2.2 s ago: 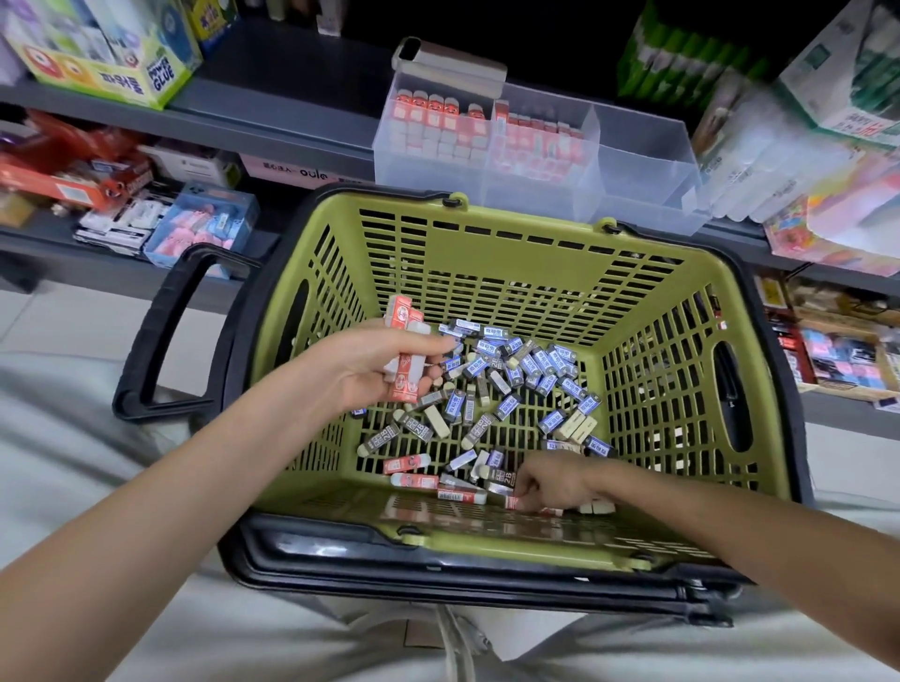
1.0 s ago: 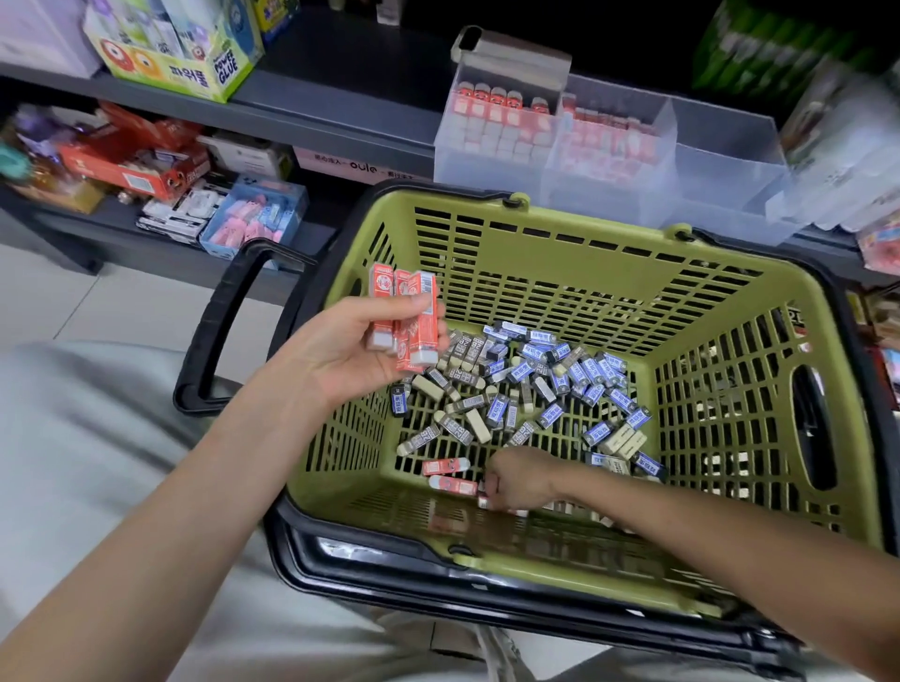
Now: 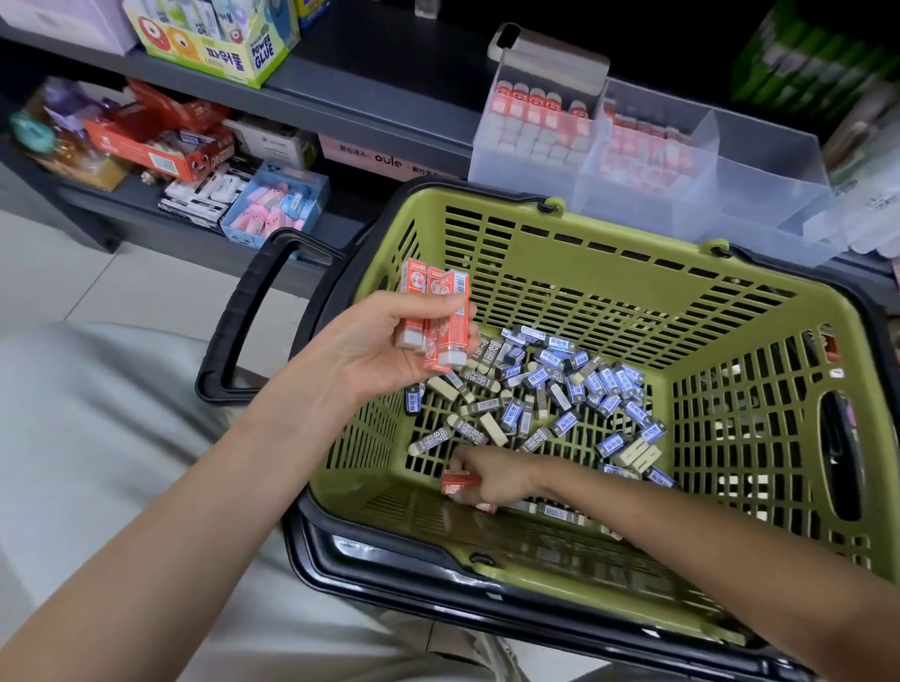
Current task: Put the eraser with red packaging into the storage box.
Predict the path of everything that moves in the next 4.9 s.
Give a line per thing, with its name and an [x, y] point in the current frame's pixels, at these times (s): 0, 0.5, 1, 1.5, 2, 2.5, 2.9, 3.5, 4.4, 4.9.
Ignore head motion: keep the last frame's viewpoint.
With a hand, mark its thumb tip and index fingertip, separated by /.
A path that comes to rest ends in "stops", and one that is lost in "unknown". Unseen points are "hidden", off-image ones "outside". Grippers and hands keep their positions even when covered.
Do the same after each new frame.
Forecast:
bunch of red-wrapped erasers: [435, 312] [448, 299] [527, 211] [542, 176] [486, 36] [475, 35] [473, 49] [502, 65] [510, 82] [514, 94]
red-wrapped eraser: [458, 481] [536, 285] hidden hidden hidden hidden hidden hidden hidden hidden
red-wrapped eraser: [471, 496] [519, 321] hidden hidden hidden hidden hidden hidden hidden hidden
red-wrapped eraser: hidden hidden hidden [631, 105] [587, 99] [569, 118] [564, 130] [575, 120] [597, 100] [597, 100]
left hand: [465, 315]/[474, 301] [490, 272]/[482, 281] [528, 122]/[583, 168] [583, 145]/[591, 154] outside outside outside/[503, 0] [526, 8]/[545, 20] [549, 22]/[542, 50] [540, 40]/[544, 50]
right hand: [454, 496]/[452, 471] [514, 296]/[512, 280] [530, 178]/[531, 185] [658, 61]/[625, 119] [622, 55]/[613, 43] [583, 66]/[563, 68] [566, 83]/[563, 76] [533, 10]/[518, 50] [650, 118]/[649, 139] [636, 91]/[627, 106]

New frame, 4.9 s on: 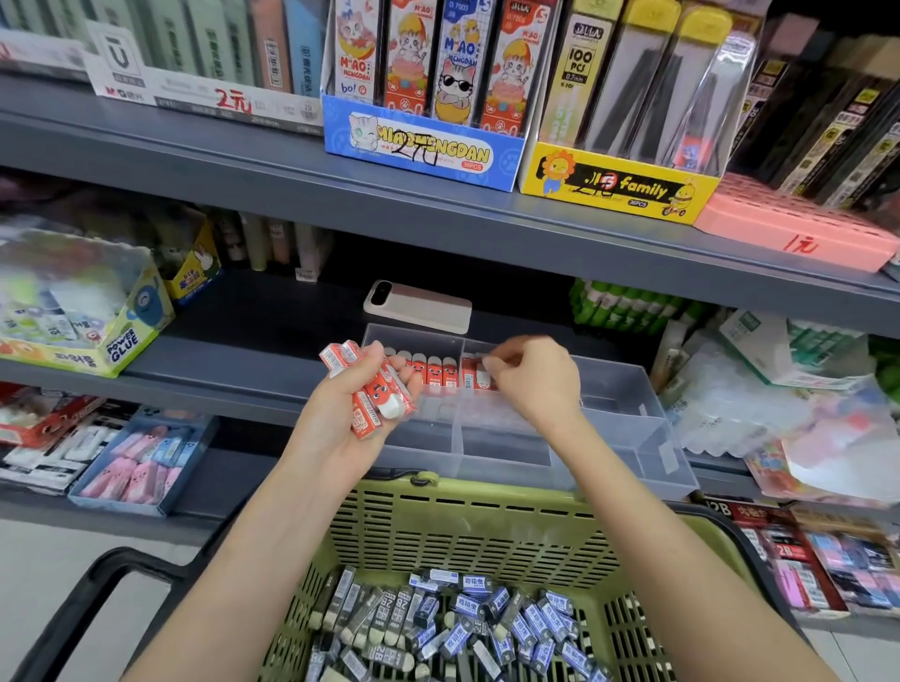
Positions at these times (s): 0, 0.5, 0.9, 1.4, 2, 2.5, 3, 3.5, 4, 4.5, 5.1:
bunch of red-wrapped erasers: [368, 387] [365, 388] [292, 376] [291, 378] [345, 395] [391, 403] [390, 411] [378, 411] [384, 413] [377, 430] [379, 435]
red-wrapped eraser: hidden [393, 388] [420, 352] [372, 363] hidden hidden hidden hidden hidden hidden hidden
red-wrapped eraser: hidden hidden [322, 375] [323, 377] [466, 358] [494, 373] [496, 371] [496, 371] [496, 371] hidden hidden
red-wrapped eraser: hidden hidden hidden hidden hidden hidden [409, 376] [545, 365] [515, 376] hidden hidden
red-wrapped eraser: hidden hidden hidden hidden hidden hidden hidden [390, 397] [401, 394] [410, 387] [560, 364]
left hand: [384, 345]/[392, 347] [369, 341]/[392, 348] [283, 326]/[308, 334] [298, 341]/[303, 336] [365, 351]/[378, 346] [398, 362]/[434, 358] [389, 366]/[429, 357] [378, 359]/[420, 354] [379, 360]/[421, 358] [383, 361]/[432, 356] [399, 373]/[409, 368]
right hand: [486, 355]/[483, 363] [399, 398]/[408, 395] [432, 336]/[425, 325] [377, 342]/[383, 341] [457, 367]/[461, 377] [486, 373]/[515, 383] [411, 396]/[419, 417] [537, 335]/[553, 369] [517, 364]/[522, 376] [396, 400]/[419, 415] [551, 360]/[556, 370]

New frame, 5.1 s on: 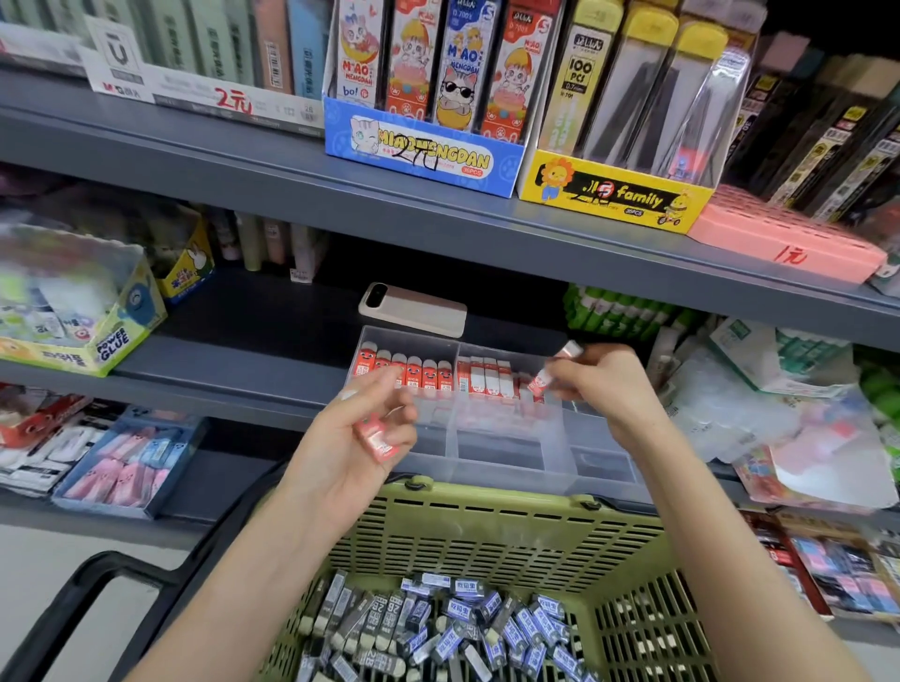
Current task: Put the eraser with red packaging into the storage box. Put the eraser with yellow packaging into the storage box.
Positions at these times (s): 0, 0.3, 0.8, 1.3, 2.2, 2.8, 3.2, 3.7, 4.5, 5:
bunch of red-wrapped erasers: [374, 437] [394, 418] [399, 400] [423, 358] hidden hidden hidden hidden hidden hidden
red-wrapped eraser: [554, 368] [523, 377] hidden hidden hidden hidden hidden hidden hidden hidden
left hand: [396, 376]/[405, 371] [393, 377]/[410, 364] [387, 383]/[404, 356] [333, 361]/[340, 323] [377, 439]/[385, 422] outside outside outside outside outside
right hand: [545, 365]/[551, 375] [504, 377]/[534, 370] [478, 358]/[477, 367] [415, 356]/[429, 379] [494, 542]/[488, 541] outside outside outside outside outside

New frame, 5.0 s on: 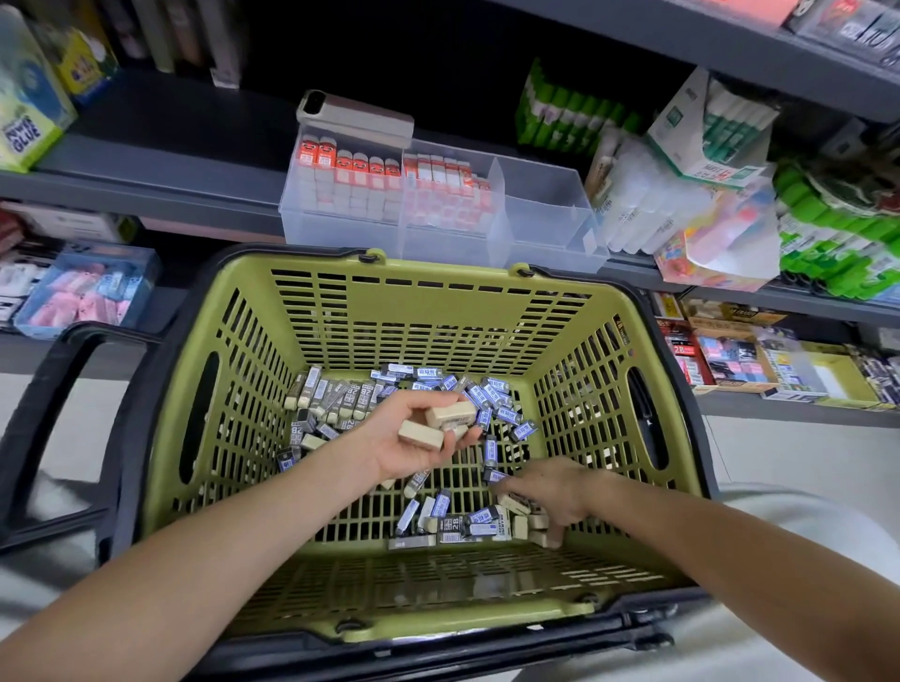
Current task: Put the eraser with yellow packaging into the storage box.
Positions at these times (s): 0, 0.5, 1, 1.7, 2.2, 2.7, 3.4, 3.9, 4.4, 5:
bunch of pale yellow erasers: [439, 425] [432, 425] [452, 390] [469, 266] [470, 174] [453, 165] [493, 182] [468, 163] [472, 174] [443, 190]
pale yellow eraser: hidden hidden hidden [516, 246] [546, 160] [514, 201] [520, 194] [526, 187] stops
pale yellow eraser: hidden hidden hidden [477, 235] [483, 142] [462, 135] [508, 157] [506, 195] hidden hidden
pale yellow eraser: hidden hidden hidden hidden hidden hidden hidden [488, 139] [489, 151] [527, 176]
left hand: [462, 414]/[473, 409] [460, 414]/[468, 410] [457, 332]/[488, 381] [494, 236]/[516, 259] [502, 133]/[511, 160] [482, 124]/[483, 149] [529, 132]/[537, 168] [505, 134]/[503, 155] [502, 141]/[516, 160] [473, 158]/[485, 172]
right hand: [554, 542]/[493, 486] [537, 492]/[514, 477] [488, 344]/[479, 320] [514, 260]/[514, 215] [559, 134]/[560, 149] [517, 170]/[504, 208] [511, 165]/[498, 151] [502, 180]/[506, 199] [510, 153]/[497, 130] [522, 181]/[523, 159]

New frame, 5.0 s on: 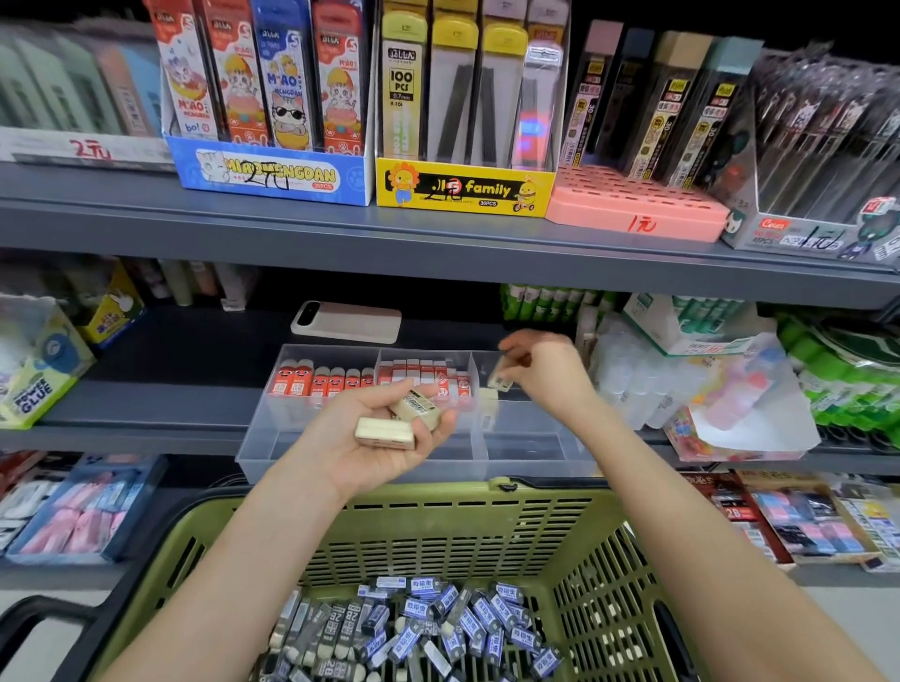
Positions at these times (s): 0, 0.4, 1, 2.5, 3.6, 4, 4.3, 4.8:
bunch of pale yellow erasers: [399, 422] [407, 427] [420, 452] [408, 436] [424, 414] [461, 393] [525, 365] [506, 394]
pale yellow eraser: [502, 371] [488, 389] hidden hidden hidden hidden hidden hidden
left hand: [425, 390]/[445, 393] [421, 380]/[448, 404] [436, 385]/[461, 427] [421, 379]/[453, 403] [429, 413]/[445, 387] [468, 398]/[475, 345] [465, 429]/[465, 388] [460, 452]/[460, 415]
right hand: [499, 374]/[499, 351] [492, 361]/[480, 345] [440, 444]/[433, 416] [492, 359]/[482, 348] [508, 378]/[521, 403] [466, 395]/[457, 402] [529, 357]/[534, 350] [518, 376]/[503, 373]

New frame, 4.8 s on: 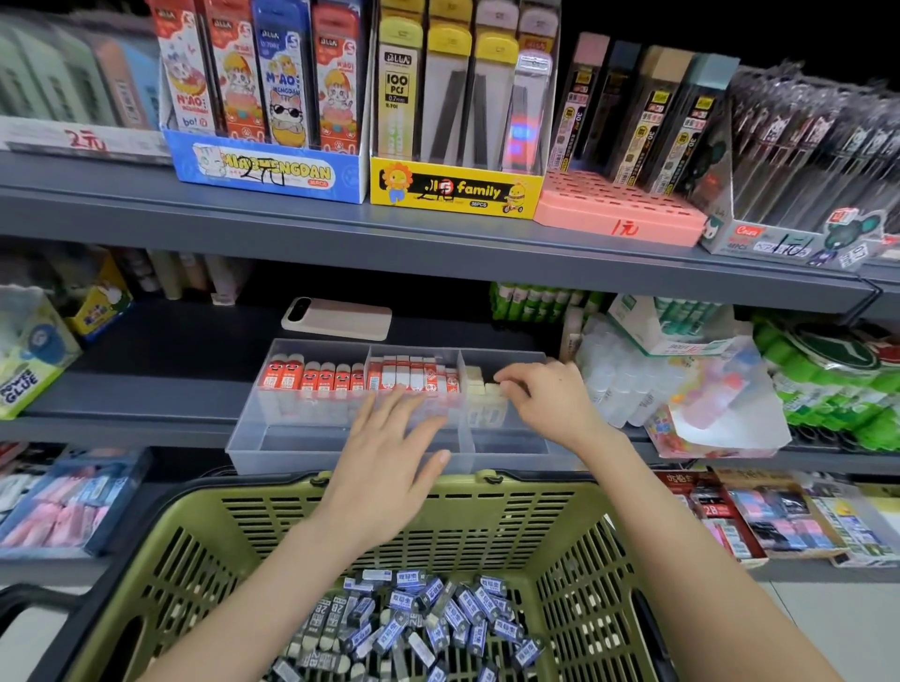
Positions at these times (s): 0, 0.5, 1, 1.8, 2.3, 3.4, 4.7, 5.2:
handful of pale yellow erasers: hidden outside outside outside outside outside [253, 511] [336, 411]
pale yellow eraser: hidden hidden hidden hidden outside outside [477, 486] [490, 373]
left hand: [447, 445]/[448, 410] [393, 570]/[395, 556] outside/[421, 675] outside [437, 639]/[460, 668] [399, 624]/[422, 667] [278, 483]/[312, 450] [363, 381]/[387, 365]
right hand: [505, 374]/[491, 371] [486, 657]/[490, 634] outside outside outside outside/[411, 665] [498, 475]/[498, 452] [504, 362]/[490, 356]

